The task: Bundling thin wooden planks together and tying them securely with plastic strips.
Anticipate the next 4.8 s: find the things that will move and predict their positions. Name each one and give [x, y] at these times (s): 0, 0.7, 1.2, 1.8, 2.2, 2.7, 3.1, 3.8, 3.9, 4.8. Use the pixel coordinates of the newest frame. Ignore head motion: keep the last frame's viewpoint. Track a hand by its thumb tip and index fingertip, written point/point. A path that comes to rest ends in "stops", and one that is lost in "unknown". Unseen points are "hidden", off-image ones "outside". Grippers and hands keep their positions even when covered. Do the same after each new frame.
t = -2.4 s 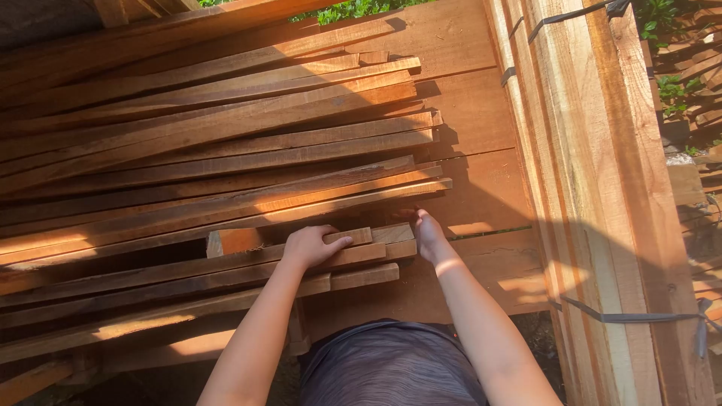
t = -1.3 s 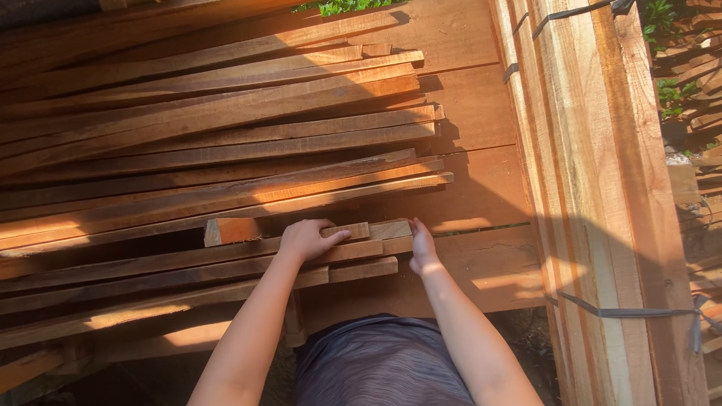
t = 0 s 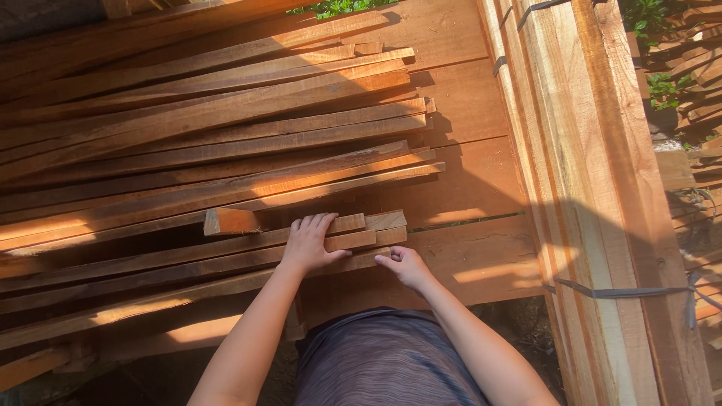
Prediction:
bunch of thin wooden planks: [186, 268] [189, 265] [186, 265] [201, 265] [199, 263] [203, 264] [198, 265] [199, 270] [197, 277] [136, 276]
left hand: [345, 255]/[336, 214] [351, 252]/[336, 215] [348, 250]/[337, 219] [405, 240]/[389, 216] [388, 243]/[373, 218] [383, 257]/[375, 215] [375, 254]/[372, 215] [375, 257]/[370, 221] [371, 252]/[362, 220] [157, 295]/[143, 255]
right hand: [382, 259]/[383, 254] [400, 250]/[399, 249] [399, 204]/[396, 209] [401, 192]/[401, 203] [390, 200]/[396, 198] [392, 206]/[389, 206] [400, 186]/[403, 196] [403, 200]/[404, 203] [401, 202]/[401, 203] [187, 273]/[203, 252]

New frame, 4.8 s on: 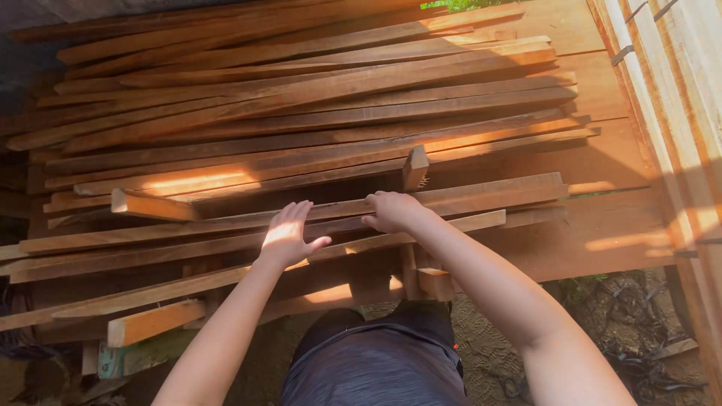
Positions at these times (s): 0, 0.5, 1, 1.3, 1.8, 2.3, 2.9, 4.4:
pale pointed wooden plank: [276, 265] [276, 265] [289, 249] [284, 260] [284, 276] [295, 279] stops
thin orange-brown wooden plank: [276, 268] [276, 268] [276, 268] [276, 268] [276, 268] [283, 261] [292, 255] [277, 249]
left hand: [328, 241]/[310, 204] [278, 274]/[274, 224] [279, 265]/[273, 219] [273, 269]/[268, 234] [276, 290]/[272, 271] [265, 275]/[259, 260] [259, 270]/[253, 253] [273, 257]/[269, 210]
right hand: [365, 219]/[369, 204] [326, 261]/[300, 221] [326, 258]/[303, 222] [323, 263]/[311, 237] [325, 277]/[334, 268] [334, 268]/[333, 251] [335, 257]/[323, 243] [335, 249]/[330, 201]

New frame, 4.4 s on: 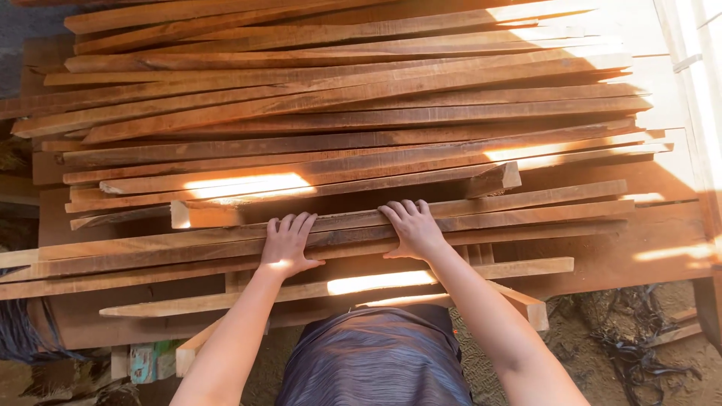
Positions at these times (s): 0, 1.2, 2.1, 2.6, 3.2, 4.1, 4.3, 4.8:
pale pointed wooden plank: [338, 286] [338, 286] [338, 286] [338, 277] [343, 250] stops
left hand: [319, 264]/[314, 215] [316, 263]/[313, 214] [319, 265]/[313, 216] [307, 293]/[310, 274] [303, 267]/[304, 248] [328, 261]/[313, 213] stops
right hand: [389, 257]/[384, 207] [399, 255]/[413, 244] [379, 259]/[377, 218] [398, 282]/[408, 279] [393, 253]/[389, 240] [382, 257]/[383, 207] stops

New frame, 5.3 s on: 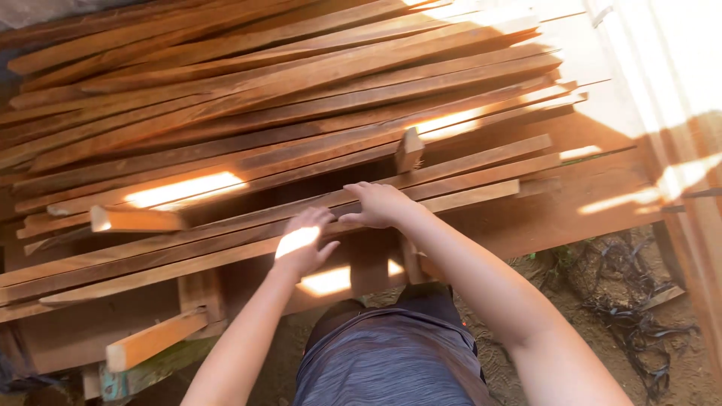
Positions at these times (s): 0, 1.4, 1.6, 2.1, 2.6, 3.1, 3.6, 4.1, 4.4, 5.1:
bunch of thin wooden planks: [282, 228] [369, 192] [360, 198] [354, 205] [357, 202] [363, 199] [379, 189] [372, 192] [364, 200] [324, 207]
pale pointed wooden plank: [288, 242] [337, 213] [340, 212] [369, 206] [377, 207] [389, 203] [397, 197] [389, 201] [381, 210] [348, 215]
left hand: [338, 245]/[332, 215] [439, 219]/[443, 163] [441, 219]/[446, 163] [447, 220]/[449, 163] [459, 216]/[451, 159] [486, 210]/[486, 157] [490, 209]/[487, 155] [490, 209]/[485, 152] [492, 212]/[498, 160] [418, 214]/[413, 184]
right hand: [342, 219]/[347, 188] [567, 123]/[544, 132] [552, 138]/[530, 146] [505, 197]/[508, 176] [505, 194]/[508, 176] [545, 186]/[549, 171] [585, 119]/[551, 126] [557, 128]/[529, 135] [534, 145]/[519, 150] [428, 189]/[424, 186]

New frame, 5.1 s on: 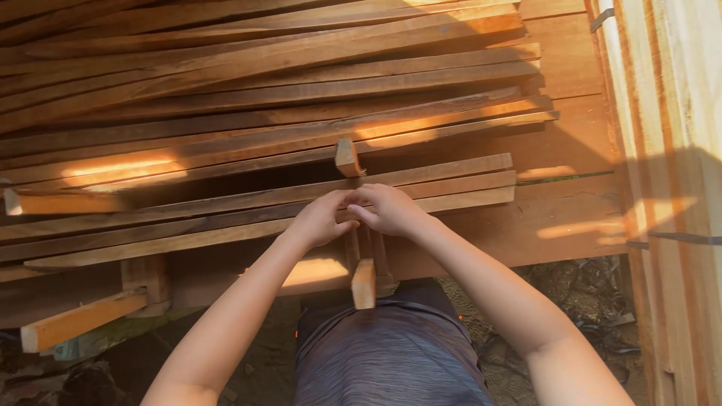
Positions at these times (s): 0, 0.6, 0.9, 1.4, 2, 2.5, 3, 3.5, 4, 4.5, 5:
bunch of thin wooden planks: [248, 217] [229, 214] [220, 215] [214, 216] [215, 214] [210, 220] [206, 221] [195, 224] [139, 233] [110, 232] [114, 236]
pale pointed wooden plank: [271, 228] [272, 224] [266, 225] [260, 225] [260, 223] [261, 228] [256, 228] [252, 234] [189, 238] [162, 235] [157, 238]
left hand: [353, 227]/[354, 195] [222, 242]/[211, 196] [226, 239]/[215, 198] [225, 239]/[214, 196] [217, 239]/[184, 195] [230, 213]/[203, 222] [180, 221]/[211, 220] [174, 213]/[215, 226] [106, 339]/[96, 333] [8, 266]/[67, 246] [1, 275]/[60, 260]
right hand: [354, 208]/[352, 203] [251, 242]/[245, 186] [251, 237]/[244, 190] [251, 239]/[241, 188] [240, 242]/[242, 185] [220, 226]/[252, 204] [214, 229]/[243, 210] [206, 233]/[235, 208] [100, 248]/[110, 235] [20, 233]/[85, 222] [42, 232]/[84, 233]

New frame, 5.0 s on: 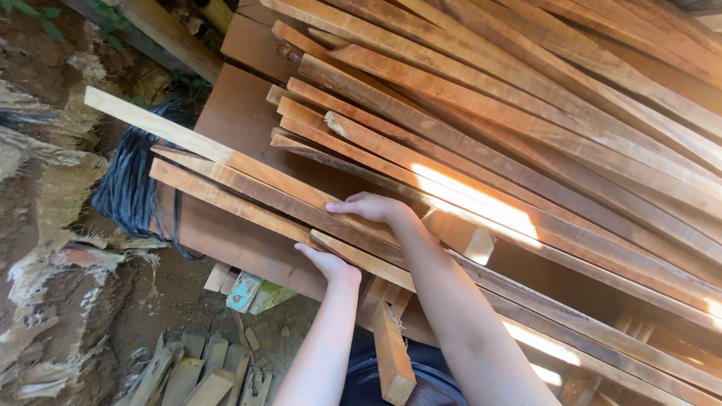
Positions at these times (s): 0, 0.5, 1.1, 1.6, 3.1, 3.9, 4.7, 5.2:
bunch of thin wooden planks: [406, 262] [419, 267] [430, 271] [471, 291] [531, 324] [522, 327] [507, 320] [508, 317]
pale pointed wooden plank: [496, 325] [508, 337] [511, 333] [540, 347] [568, 366] [533, 353] [518, 345] [520, 343]
left hand: [292, 244]/[316, 234] [291, 231]/[295, 232] [315, 251]/[335, 231] [354, 254]/[352, 237] [562, 379]/[603, 334] [503, 349]/[515, 334] [486, 339]/[529, 304] [494, 338]/[533, 301]
right hand: [332, 206]/[343, 214] [342, 216]/[351, 200] [353, 229]/[375, 228] [453, 315]/[449, 321] [645, 385]/[585, 361] [545, 365]/[565, 361] [531, 367]/[554, 316] [536, 363]/[556, 311]

